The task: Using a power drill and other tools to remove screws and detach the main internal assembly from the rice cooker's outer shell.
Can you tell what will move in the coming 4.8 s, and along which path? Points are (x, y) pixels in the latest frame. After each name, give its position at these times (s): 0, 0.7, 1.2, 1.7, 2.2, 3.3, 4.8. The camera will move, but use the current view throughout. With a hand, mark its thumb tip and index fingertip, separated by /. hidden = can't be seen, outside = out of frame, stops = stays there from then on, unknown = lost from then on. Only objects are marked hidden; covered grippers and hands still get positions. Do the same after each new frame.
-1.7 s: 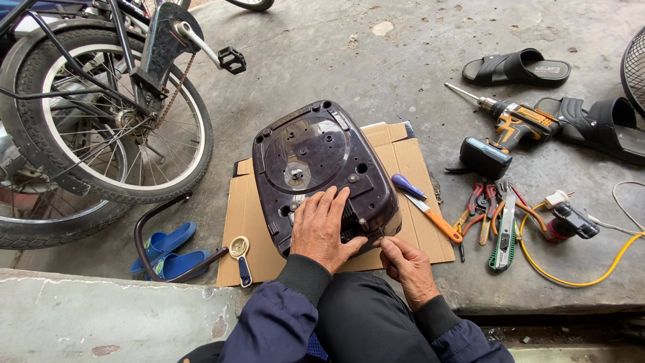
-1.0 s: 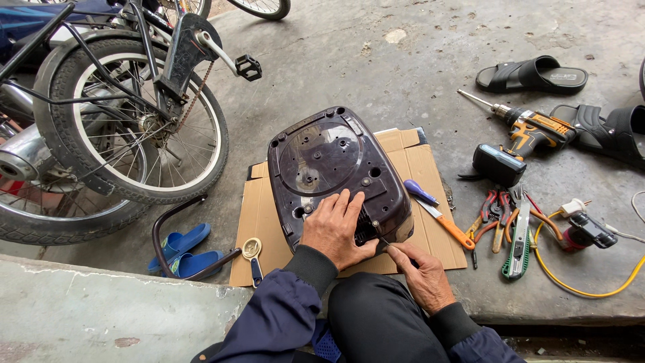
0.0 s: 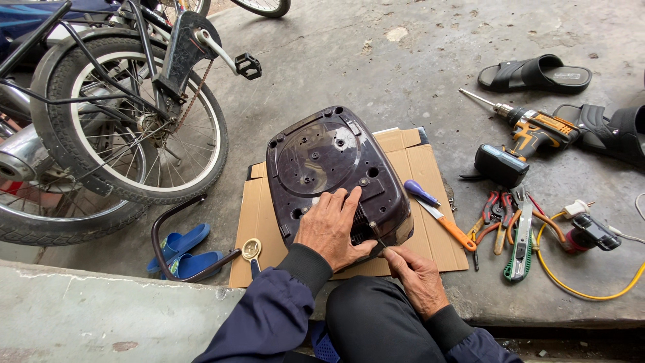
dark purple rice cooker bottom cover: (331, 175) (335, 166) (342, 164) (340, 155) (341, 155) (327, 170) (333, 176)
rice cooker body: (341, 190) (355, 181) (361, 177) (360, 169) (358, 167) (334, 186) (337, 186)
small blue-handled screwdriver: (383, 245) (419, 216) (404, 208) (399, 201) (399, 201) (433, 191) (385, 126)
left hand: (373, 241)/(358, 188) (362, 245)/(362, 192) (357, 244)/(362, 194) (352, 235)/(358, 188) (350, 236)/(353, 200) (291, 194)/(275, 176) (279, 166)/(281, 171)
right hand: (387, 254)/(379, 258) (420, 222)/(413, 210) (409, 214)/(398, 202) (405, 211)/(398, 201) (404, 209)/(405, 218) (401, 189)/(403, 218) (364, 132)/(386, 145)

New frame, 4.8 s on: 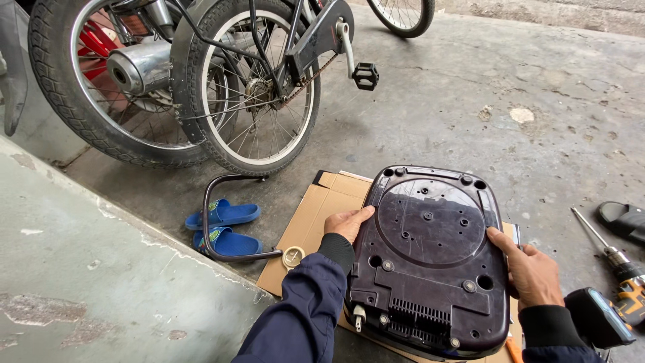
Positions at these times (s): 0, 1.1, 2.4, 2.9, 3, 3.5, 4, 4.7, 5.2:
dark purple rice cooker bottom cover: (428, 252) (425, 255) (438, 251) (442, 246) (442, 245) (431, 239) (438, 251) stops
rice cooker body: (428, 264) (406, 290) (416, 298) (413, 305) (410, 306) (394, 311) (401, 304) (399, 295) (408, 301)
small blue-handled screwdriver: (518, 238) hidden (527, 237) (549, 247) (553, 249) (550, 230) hidden hidden (513, 247)
grey power cord with plug: (359, 317) (359, 317) (359, 317) (359, 317) (359, 317) (359, 317) (359, 317) (367, 339) outside
left hand: (373, 209)/(370, 213) (344, 284)/(347, 281) (352, 314)/(353, 296) (352, 321)/(350, 300) (351, 322)/(350, 301) (349, 318)/(350, 303) (347, 318)/(353, 300) (375, 336)/(359, 345) outside
right hand: (489, 231)/(506, 255) (488, 232)/(502, 265) (509, 236)/(515, 257) (527, 235)/(535, 244) (530, 236)/(540, 243) (520, 217)/(538, 226) (513, 232)/(514, 258) (483, 246)/(495, 257) (483, 242)/(495, 254)

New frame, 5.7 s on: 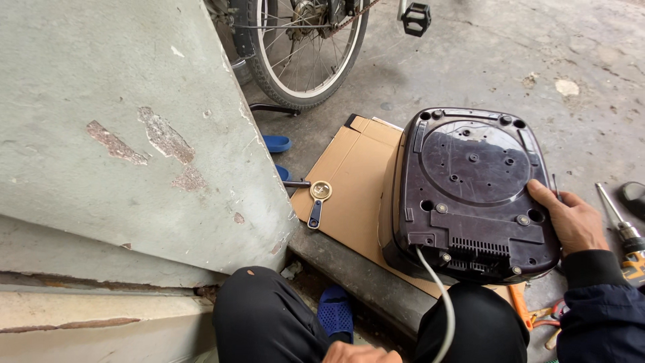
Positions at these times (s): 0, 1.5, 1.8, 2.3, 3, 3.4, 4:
dark purple rice cooker bottom cover: (475, 190) (511, 198) (515, 201) (521, 255) (486, 182) (403, 115) (353, 149)
small blue-handled screwdriver: (556, 190) (620, 219) (628, 220) outside (628, 208) (471, 73) hidden
right hand: (530, 184)/(533, 197) (588, 207)/(589, 215) (596, 210)/(596, 208) (633, 288)/(630, 276) (588, 198)/(574, 208) (434, 75)/(444, 83) (337, 108)/(344, 98)

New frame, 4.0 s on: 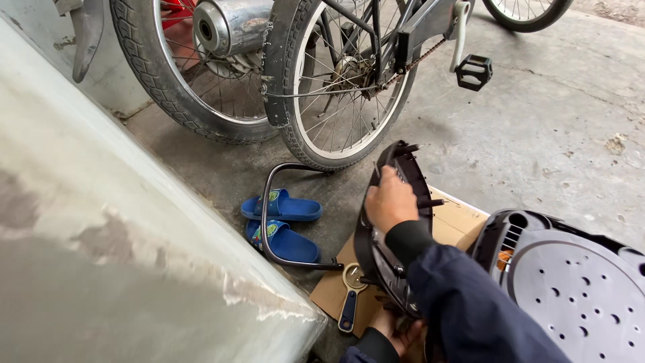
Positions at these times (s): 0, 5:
dark purple rice cooker bottom cover: (393, 230) (484, 158)
left hand: (400, 298)/(415, 300) (509, 289)/(468, 256)
right hand: (378, 189)/(386, 175) outside/(481, 354)

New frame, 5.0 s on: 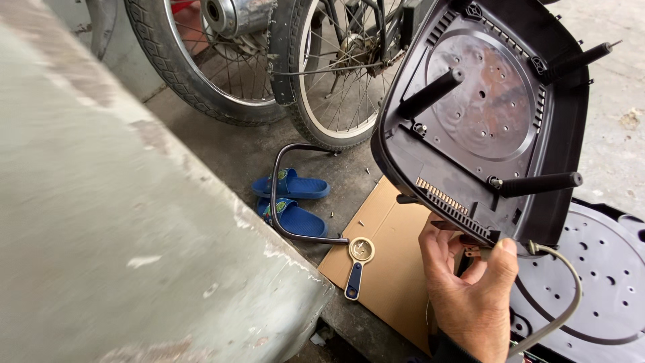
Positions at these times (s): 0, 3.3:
dark purple rice cooker bottom cover: (486, 121) (365, 197)
left hand: (506, 247)/(467, 218) (374, 269)/(353, 260)
right hand: (524, 362)/(479, 314) (589, 269)/(575, 281)

